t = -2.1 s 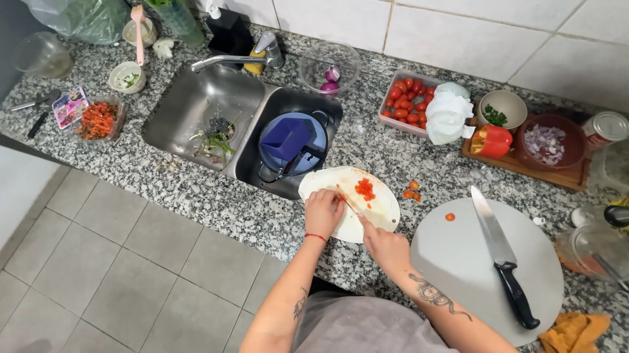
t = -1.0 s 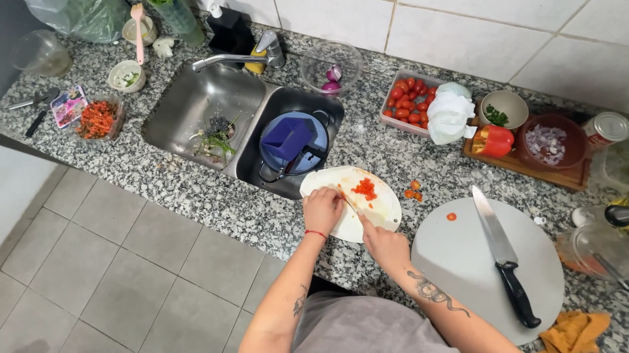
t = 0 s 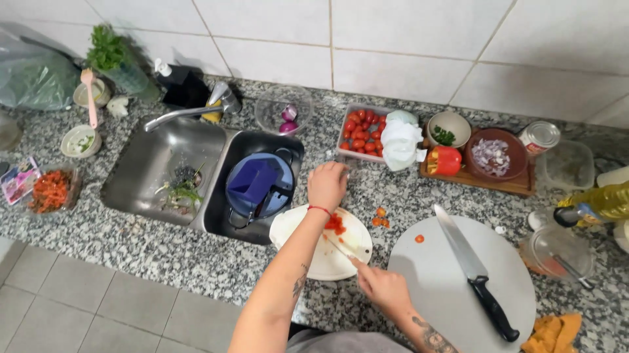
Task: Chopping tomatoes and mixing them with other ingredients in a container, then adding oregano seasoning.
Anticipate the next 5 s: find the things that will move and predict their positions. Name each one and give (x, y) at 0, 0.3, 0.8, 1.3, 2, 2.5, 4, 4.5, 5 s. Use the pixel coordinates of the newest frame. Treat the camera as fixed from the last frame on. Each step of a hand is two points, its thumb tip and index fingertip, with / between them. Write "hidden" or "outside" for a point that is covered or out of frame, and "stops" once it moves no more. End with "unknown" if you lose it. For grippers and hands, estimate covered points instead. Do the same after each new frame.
small kitchen knife: (342, 251) (342, 251) (335, 246) (329, 248) (320, 255) (317, 252) (338, 257) (324, 253) (321, 251)
cherry tomato: hidden hidden (362, 134) (306, 248) (305, 249) (305, 251) (306, 248) (311, 247) (311, 247)
left hand: (344, 177)/(347, 172) (359, 140)/(352, 140) (366, 140)/(358, 132) (306, 258)/(308, 243) (311, 254)/(306, 246) (310, 255)/(306, 248) (304, 257)/(304, 245) (310, 251)/(312, 245) (310, 251)/(312, 243)
right hand: (363, 275)/(353, 259) (365, 273)/(353, 254) (357, 266)/(343, 248) (345, 272)/(340, 255) (341, 280)/(328, 263) (338, 277)/(326, 260) (358, 277)/(348, 266) (344, 267)/(327, 257) (338, 267)/(324, 256)

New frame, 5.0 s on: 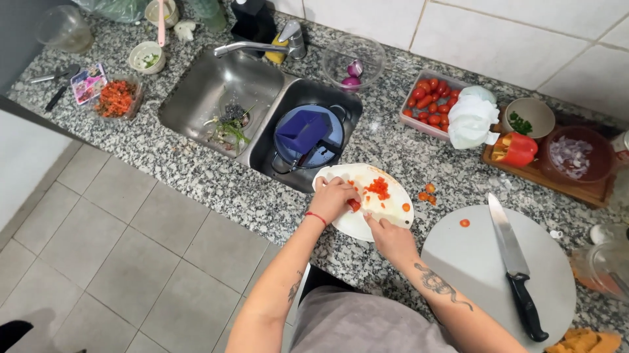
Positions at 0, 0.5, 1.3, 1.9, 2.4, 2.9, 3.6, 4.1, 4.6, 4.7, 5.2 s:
small kitchen knife: (365, 211) (372, 218) (358, 206) (352, 200) (361, 211) (349, 201) (373, 214) (363, 205) (350, 189) (348, 188) (358, 202)
left hand: (352, 209)/(356, 202) (347, 204)/(358, 184) (349, 206)/(345, 198) (349, 207)/(346, 199) (347, 206)/(344, 199) (345, 206)/(345, 203) (341, 204)/(347, 196) stops
right hand: (378, 229)/(367, 216) (390, 241)/(381, 232) (372, 228)/(365, 214) (365, 222)/(358, 209) (375, 233)/(367, 220) (365, 225)/(362, 216) (388, 241)/(382, 227) (379, 231)/(373, 218) (363, 215)/(360, 207) (362, 216)/(359, 206) (372, 226)/(364, 212)

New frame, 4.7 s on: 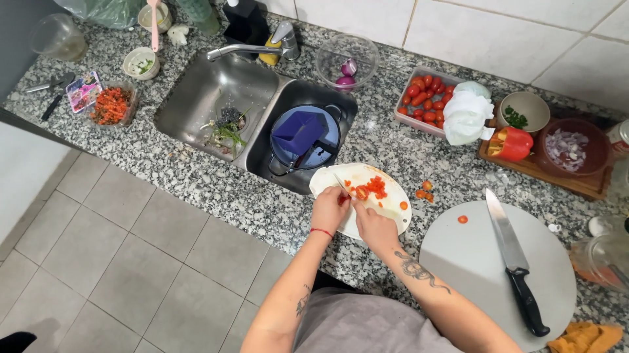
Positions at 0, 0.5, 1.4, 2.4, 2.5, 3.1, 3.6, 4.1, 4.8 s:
small kitchen knife: (345, 188) (355, 203) (356, 203) (353, 199) (345, 188) (355, 205) (356, 207) (355, 206) (352, 202)
right hand: (359, 216)/(356, 206) (370, 226)/(362, 212) (368, 226)/(365, 218) (365, 221)/(362, 211) (358, 216)/(356, 205) (370, 228)/(367, 219) (372, 231)/(364, 217) (370, 229)/(366, 217) (364, 225)/(361, 214)

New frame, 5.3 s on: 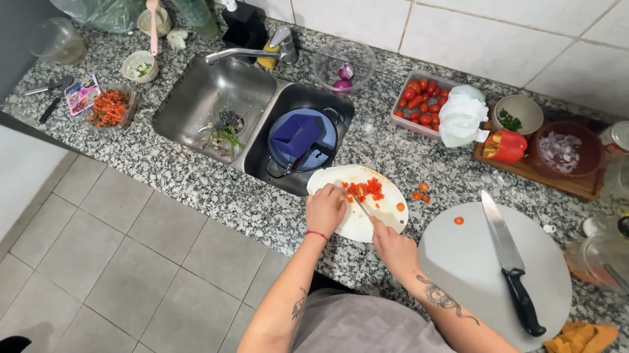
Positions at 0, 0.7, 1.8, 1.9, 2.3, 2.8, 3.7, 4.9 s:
small kitchen knife: (365, 210) (357, 203) (364, 197) (362, 200) (355, 205) (354, 204) (352, 208) (378, 216)
right hand: (379, 234)/(373, 219) (368, 225)/(363, 210) (378, 224)/(375, 211) (378, 227)/(373, 213) (369, 231)/(365, 218) (368, 231)/(365, 224) (365, 230)/(360, 219) (394, 244)/(389, 231)

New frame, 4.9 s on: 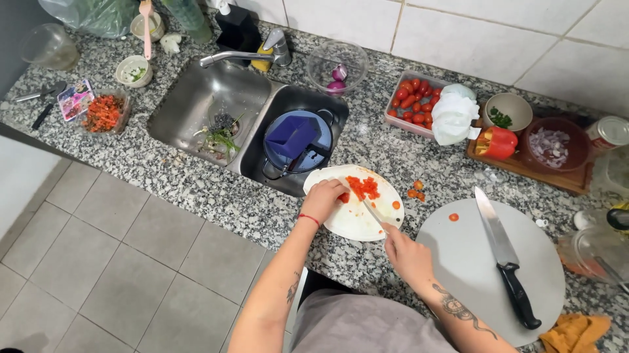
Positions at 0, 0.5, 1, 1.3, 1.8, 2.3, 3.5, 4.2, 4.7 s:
small kitchen knife: (374, 213) (353, 200) (348, 192) (366, 206) (340, 186) (342, 191) (346, 200) stops
right hand: (391, 240)/(385, 227) (367, 224)/(362, 210) (360, 219)/(356, 207) (380, 231)/(374, 216) (355, 214)/(353, 205) (355, 217)/(351, 204) (357, 221)/(354, 211) (367, 228)/(360, 216) (362, 225)/(358, 215)

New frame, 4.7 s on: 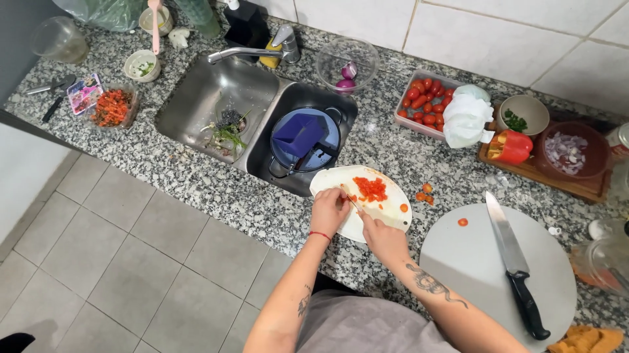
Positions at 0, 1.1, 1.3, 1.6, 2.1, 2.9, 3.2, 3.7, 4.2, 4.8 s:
small kitchen knife: (356, 206) (355, 207) (351, 202) (356, 207) (366, 210) (355, 206) (355, 208) (391, 217) (370, 218) (405, 218)
left hand: (347, 202)/(344, 198) (343, 203)/(341, 200) (344, 202)/(341, 199) (345, 201)/(342, 199) (345, 201)/(343, 198) (344, 200)/(340, 198) (343, 199)/(340, 198) (340, 176)/(340, 172) (413, 202)/(420, 207) (322, 170)/(322, 174)
right hand: (368, 228)/(364, 217) (368, 231)/(363, 216) (362, 224)/(357, 211) (369, 230)/(363, 217) (380, 236)/(373, 222) (368, 230)/(362, 216) (369, 232)/(363, 217) (410, 250)/(403, 233) (393, 253)/(395, 253) (420, 250)/(415, 232)

